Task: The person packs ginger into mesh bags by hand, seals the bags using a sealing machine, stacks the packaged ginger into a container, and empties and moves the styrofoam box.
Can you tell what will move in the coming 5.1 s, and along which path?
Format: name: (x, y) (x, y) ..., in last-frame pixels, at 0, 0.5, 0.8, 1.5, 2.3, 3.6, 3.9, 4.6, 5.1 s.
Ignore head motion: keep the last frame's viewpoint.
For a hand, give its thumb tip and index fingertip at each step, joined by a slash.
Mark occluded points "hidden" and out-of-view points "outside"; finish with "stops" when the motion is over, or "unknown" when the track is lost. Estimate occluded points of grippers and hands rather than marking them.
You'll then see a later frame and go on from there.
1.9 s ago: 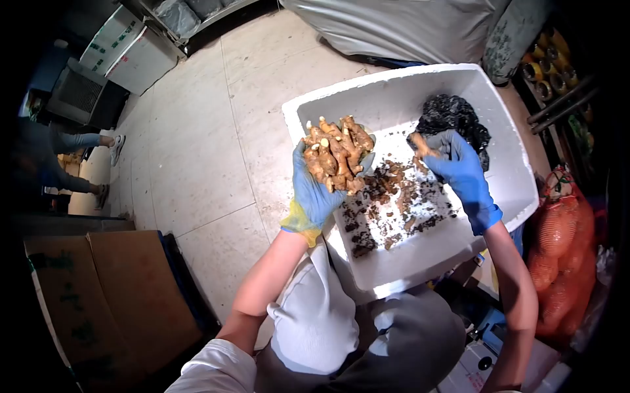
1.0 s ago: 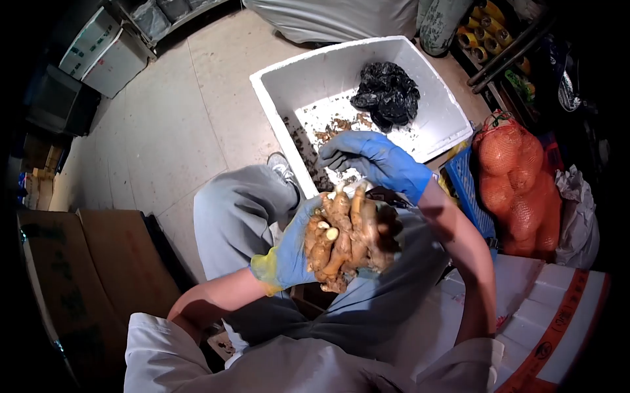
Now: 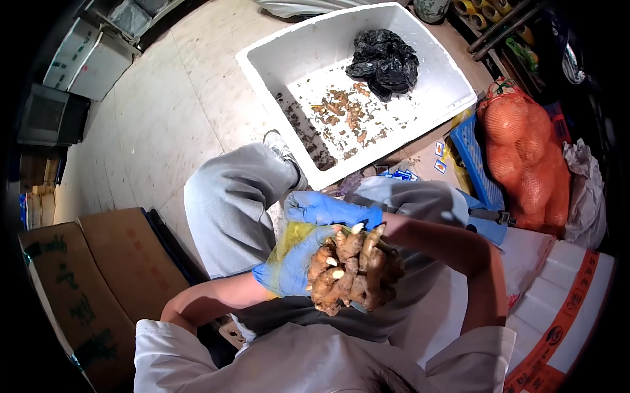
large bunch of ginger roots: (353, 268) (321, 235) (306, 211) (303, 211) (322, 231) (338, 252) (325, 238) (353, 167) (336, 66)
yellow mesh bag: (289, 255) (278, 263) (299, 249) (326, 237) (327, 239) (334, 241) (328, 232) (359, 162) (332, 40)
left hand: (338, 277)/(346, 236) (300, 207)/(331, 198) (261, 195)/(292, 174) (266, 195)/(288, 174) (306, 208)/(329, 201) (326, 234)/(346, 221) (308, 208)/(339, 203) (325, 169)/(313, 168) (244, 5)/(251, 4)
right hand: (284, 215)/(286, 218) (331, 241)/(312, 233) (341, 242)/(315, 233) (389, 223)/(369, 223) (377, 198)/(370, 181) (367, 195)/(367, 181) (372, 207)/(364, 188) (387, 118)/(370, 118) (372, 10)/(378, 16)

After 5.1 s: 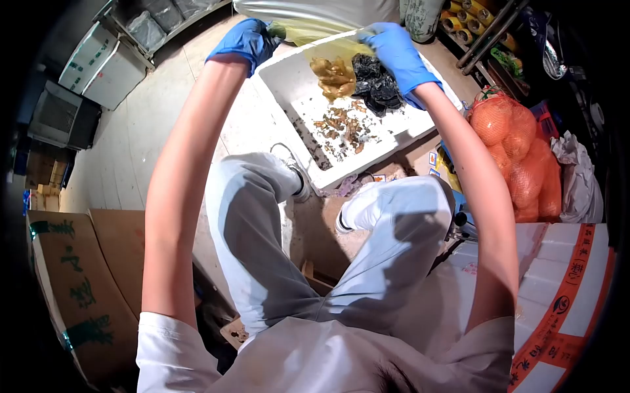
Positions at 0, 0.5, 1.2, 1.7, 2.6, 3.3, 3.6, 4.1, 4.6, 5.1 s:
large bunch of ginger roots: (334, 78) (328, 107) (297, 81) (298, 93) (299, 90) (299, 92) (298, 88) (301, 94) (302, 90) (296, 90)
yellow mesh bag: (330, 57) (323, 77) (295, 72) (295, 82) (294, 81) (297, 88) (297, 84) (298, 86) (296, 80) (292, 82)
branched ginger piece: hidden hidden (356, 104) (334, 98) (319, 90) (297, 70) (307, 82) (307, 90) hidden hidden
left hand: (262, 28)/(268, 27) (295, 34)/(300, 36) (287, 59)/(291, 62) (287, 66)/(287, 70) (286, 67)/(285, 70) (291, 69)/(293, 69) (291, 69)/(294, 69) (292, 68)/(295, 72) (285, 64)/(286, 69) (283, 68)/(288, 68)
right hand: (358, 32)/(364, 37) (345, 36)/(350, 48) (355, 102)/(360, 103) (339, 88)/(335, 92) (321, 76)/(316, 81) (301, 61)/(298, 60) (309, 69)/(304, 73) (304, 83)/(303, 78) (331, 105)/(332, 106) (320, 114)/(319, 111)

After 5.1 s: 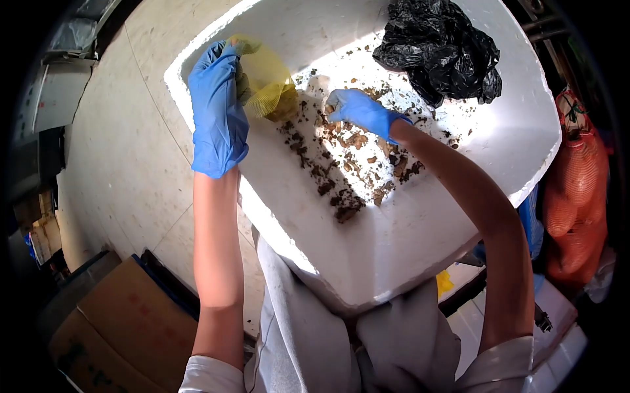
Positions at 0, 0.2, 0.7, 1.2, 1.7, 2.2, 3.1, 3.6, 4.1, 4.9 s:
large bunch of ginger roots: (279, 101) (282, 105) (285, 107) (288, 106) (288, 107) (289, 110) (306, 115) (300, 108) (300, 109) (294, 114)
yellow mesh bag: (265, 81) (266, 81) (276, 94) (280, 87) (276, 86) (276, 89) (290, 92) (283, 89) (282, 89) (287, 99)
short ginger knob: (330, 111) (346, 115) (269, 27) (288, 86) hidden hidden hidden hidden hidden hidden
handful of small ginger pieces: hidden hidden hidden hidden hidden hidden hidden (367, 98) (350, 95) (292, 91)
left hand: (233, 49)/(247, 45) (233, 47)/(247, 43) (257, 49)/(262, 52) (263, 42)/(269, 52) (256, 46)/(266, 52) (250, 45)/(263, 48) (265, 45)/(270, 52) (268, 45)/(277, 54) (266, 43)/(277, 50) (268, 52)/(278, 56)
right hand: (335, 116)/(333, 105) (346, 113)/(334, 106) (288, 48)/(281, 33) (321, 47)/(310, 44) (359, 118)/(357, 112) (392, 202)/(391, 199) (323, 68)/(323, 49) (370, 113)/(368, 93) (388, 193)/(396, 194) (301, 94)/(299, 73)

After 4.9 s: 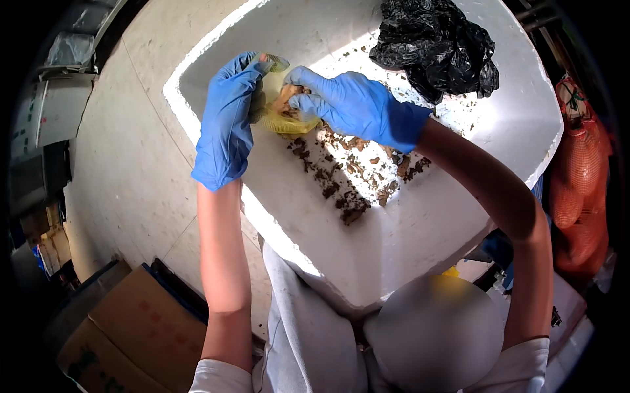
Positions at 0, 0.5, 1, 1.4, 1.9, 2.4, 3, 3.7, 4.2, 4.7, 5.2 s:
large bunch of ginger roots: (291, 121) (290, 120) (313, 118) (293, 107) (305, 111) (296, 112) (290, 113) (287, 122) (301, 127) (294, 93) (299, 113)
yellow mesh bag: (283, 106) (284, 107) (298, 98) (279, 90) (285, 93) (280, 91) (277, 94) (280, 105) (294, 107) (274, 69) (283, 90)
handful of small ginger pieces: (286, 99) (302, 99) (299, 94) hidden hidden hidden hidden hidden hidden hidden hidden
handful of slender ginger pieces: hidden hidden (391, 141) (384, 139) (381, 140) (377, 145) (371, 149) (304, 102) (299, 110) (287, 68) hidden
left hand: (261, 61)/(271, 64) (271, 58)/(272, 67) (262, 52)/(271, 58) (252, 55)/(260, 56) (251, 62)/(258, 54) (249, 59)/(258, 55) (258, 55)/(267, 59) (266, 54)/(271, 65) (274, 64)/(283, 69) (227, 41)/(239, 42) (246, 47)/(260, 52)
right hand: (296, 101)/(293, 80) (304, 108)/(301, 87) (337, 82)/(328, 65) (392, 129)/(396, 127) (382, 145)/(387, 143) (389, 137)/(389, 134) (372, 155)/(377, 148) (298, 104)/(301, 95) (297, 99)/(305, 85) (307, 50)/(300, 35) (396, 132)/(396, 129)

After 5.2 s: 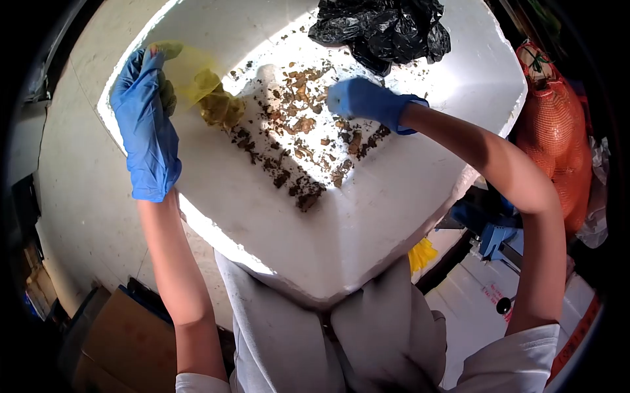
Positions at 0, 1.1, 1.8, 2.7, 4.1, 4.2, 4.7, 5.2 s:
yellow mesh bag: (201, 84) (195, 82) (196, 88) (195, 86) (202, 93) (208, 101) (210, 96) (211, 79)
handful of ginger stubs: hidden hidden hidden (310, 167) (243, 34) (182, 35) (221, 77) (222, 71)
left hand: (158, 49)/(174, 50) (155, 53)/(172, 52) (153, 61)/(165, 50) (152, 60)/(164, 56) (184, 54)/(193, 52) (182, 62)/(189, 51) (180, 50)/(191, 61) (163, 49)/(179, 56)
right hand: (339, 109)/(339, 106) (355, 165)/(357, 163) (316, 188)/(314, 183) (311, 166)/(314, 171) (241, 41)/(229, 41) (178, 50)/(176, 40) (220, 95)/(221, 77) (249, 83)/(250, 58)

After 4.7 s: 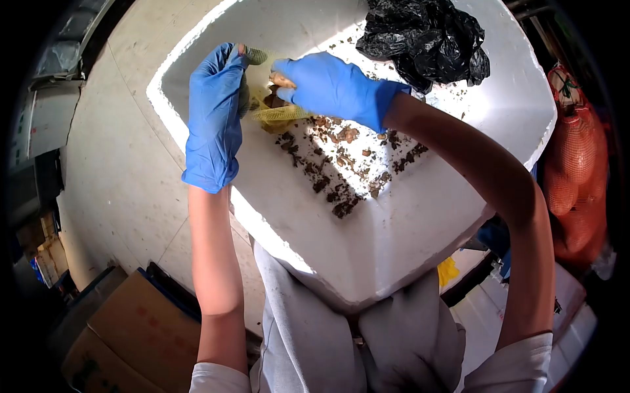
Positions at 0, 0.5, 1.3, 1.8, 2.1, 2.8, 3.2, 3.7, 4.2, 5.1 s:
large bunch of ginger roots: (278, 113) (285, 101) (277, 98) (277, 105) (275, 102) (276, 104) (277, 103) (281, 101) (278, 102) (276, 112)
yellow mesh bag: (273, 96) (273, 80) (264, 78) (264, 85) (262, 83) (262, 87) (262, 83) (262, 80) (263, 82) (266, 92)
small ginger chunk: (348, 135) (348, 135) (343, 133) (352, 149) (347, 148) hidden hidden hidden hidden hidden
left hand: (246, 47)/(255, 59) (229, 43)/(244, 53) (230, 45)/(240, 55) (229, 46)/(237, 58) (229, 47)/(239, 57) (229, 49)/(238, 58) (228, 47)/(237, 55) (228, 50)/(236, 57) (227, 50)/(235, 59) (229, 48)/(239, 56)
right hand: (279, 96)/(280, 79) (309, 89)/(310, 65) (360, 136)/(344, 133) (357, 140)/(333, 136) (356, 136)/(330, 139) (371, 206)/(374, 199) (376, 180)/(376, 179) (365, 101)/(352, 98) (380, 98)/(373, 95) (475, 124)/(482, 129)

